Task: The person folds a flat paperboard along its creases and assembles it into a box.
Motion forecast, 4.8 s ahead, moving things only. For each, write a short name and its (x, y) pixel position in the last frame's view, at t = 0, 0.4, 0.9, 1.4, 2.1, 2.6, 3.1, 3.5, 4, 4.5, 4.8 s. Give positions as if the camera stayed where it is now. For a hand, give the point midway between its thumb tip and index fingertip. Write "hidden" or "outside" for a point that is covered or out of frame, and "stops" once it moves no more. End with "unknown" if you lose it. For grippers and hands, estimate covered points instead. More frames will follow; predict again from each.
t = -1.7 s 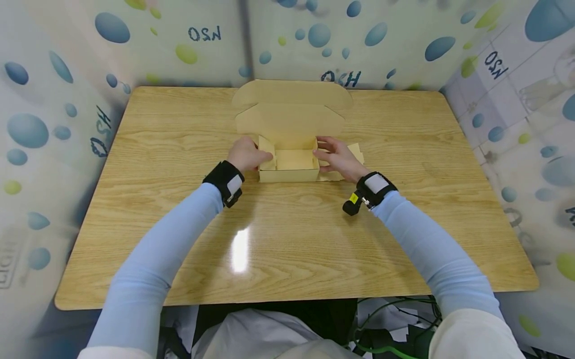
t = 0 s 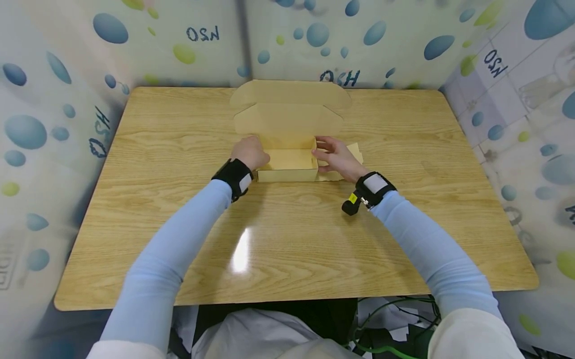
right hand: (320, 144) (320, 144) (319, 144) (320, 144) (319, 144) (320, 143) (334, 142) (364, 138) (356, 145) (349, 140) (344, 133)

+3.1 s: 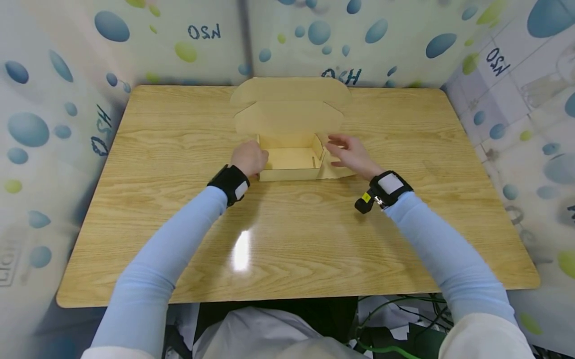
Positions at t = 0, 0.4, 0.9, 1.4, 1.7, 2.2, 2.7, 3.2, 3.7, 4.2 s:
right hand: (335, 140) (366, 137) (358, 143) (350, 138) (345, 131) (343, 126) (337, 127) (332, 129) (327, 132) (318, 145)

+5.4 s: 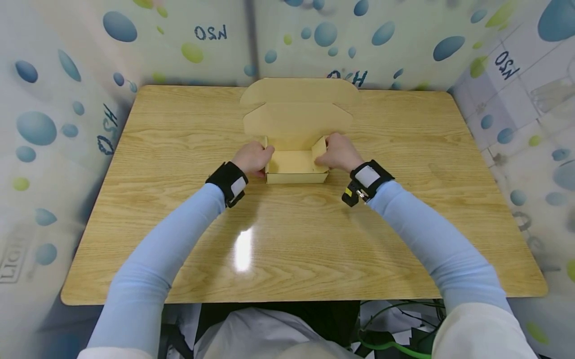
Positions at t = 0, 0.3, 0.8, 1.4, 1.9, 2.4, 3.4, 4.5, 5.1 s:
left hand: (275, 154) (275, 153) (275, 156) (275, 161) (274, 160) (273, 159) (274, 161) (273, 153) (265, 117)
right hand: (329, 160) (334, 160) (331, 158) (331, 158) (330, 158) (329, 158) (331, 159) (336, 149) (346, 119)

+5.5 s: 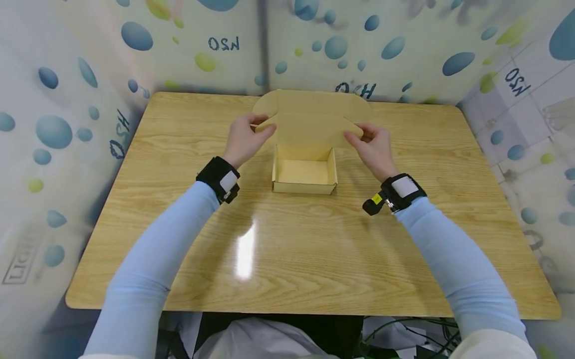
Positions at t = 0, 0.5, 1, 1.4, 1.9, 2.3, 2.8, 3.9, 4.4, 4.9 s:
left hand: (279, 121) (282, 121) (287, 122) (289, 121) (289, 118) (287, 121) (287, 127) (287, 142) (285, 146) (282, 145)
right hand: (353, 130) (350, 131) (343, 132) (340, 130) (338, 129) (338, 132) (340, 136) (340, 146) (342, 149) (348, 151)

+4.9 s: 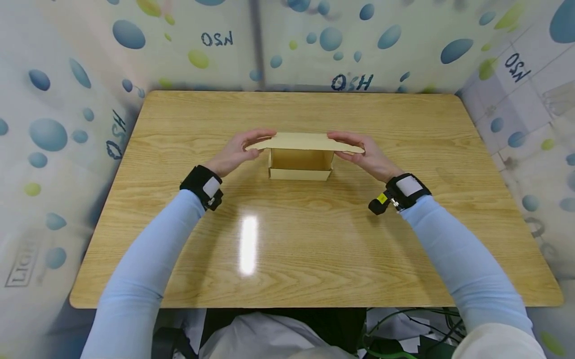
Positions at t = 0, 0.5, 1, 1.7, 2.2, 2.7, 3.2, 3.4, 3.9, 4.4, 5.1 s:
right hand: (345, 144) (342, 140) (335, 141) (335, 138) (333, 142) (333, 145) (330, 148) stops

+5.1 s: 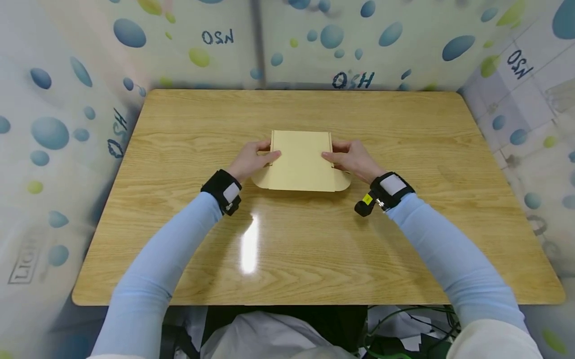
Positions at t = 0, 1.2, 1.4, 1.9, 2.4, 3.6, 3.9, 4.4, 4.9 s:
left hand: (283, 147) (286, 158) (287, 159) (287, 160) (287, 159) (286, 158) (284, 156) (282, 152) (279, 148)
right hand: (330, 148) (328, 158) (327, 159) (329, 159) (329, 161) (327, 157) (328, 155) (330, 151) (333, 148)

